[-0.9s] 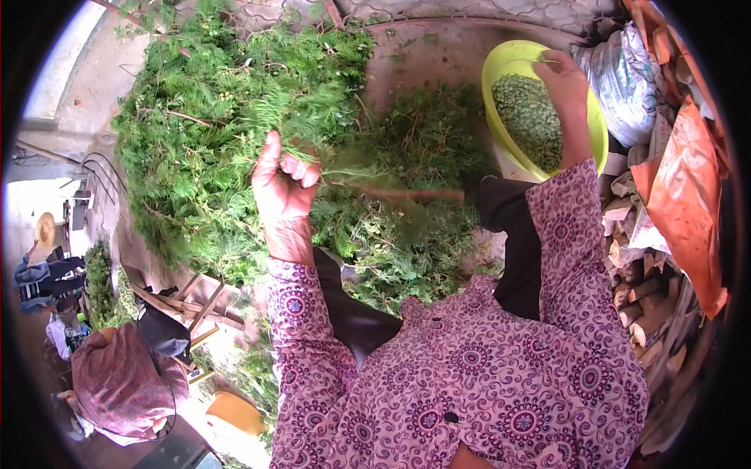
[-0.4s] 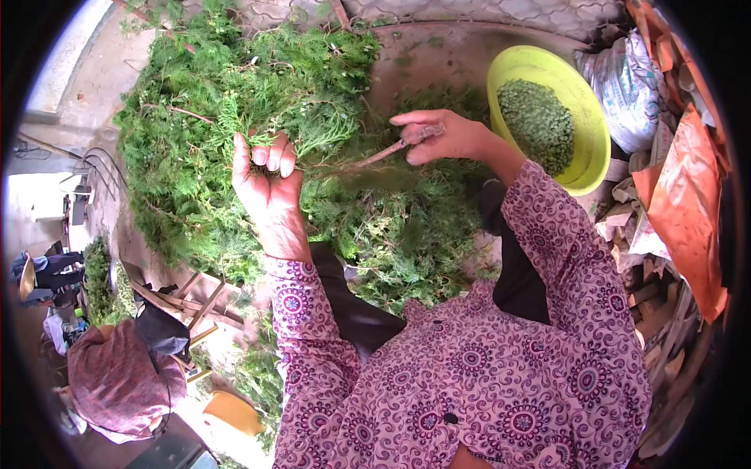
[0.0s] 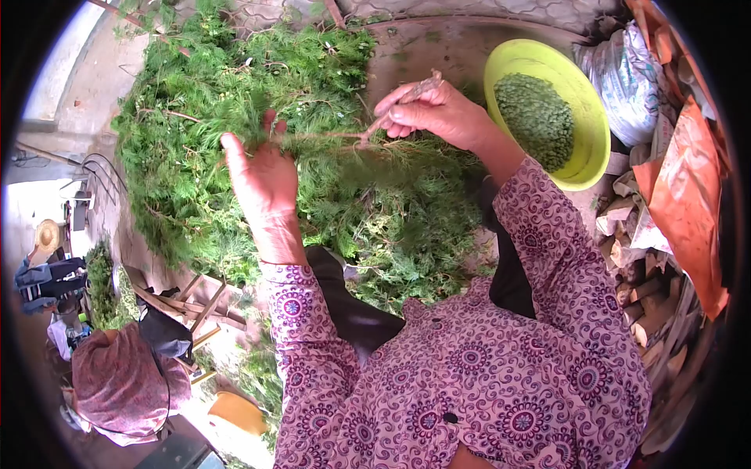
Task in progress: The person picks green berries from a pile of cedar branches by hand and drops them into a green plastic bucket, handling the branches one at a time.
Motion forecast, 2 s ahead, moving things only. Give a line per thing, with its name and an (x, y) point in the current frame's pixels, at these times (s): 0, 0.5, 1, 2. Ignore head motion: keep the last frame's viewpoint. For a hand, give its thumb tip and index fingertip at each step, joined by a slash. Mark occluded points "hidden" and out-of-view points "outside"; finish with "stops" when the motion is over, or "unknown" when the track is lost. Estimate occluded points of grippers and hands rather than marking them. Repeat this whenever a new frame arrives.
cedar branch with berries: (346, 145) (379, 168) (326, 163) (319, 161)
left hand: (223, 139)/(253, 116) (389, 161)/(365, 126) (292, 141)/(307, 134) (284, 150)/(292, 139)
right hand: (394, 111)/(379, 112) (356, 129)/(361, 122) (388, 130)/(384, 125) (333, 229)/(336, 210)

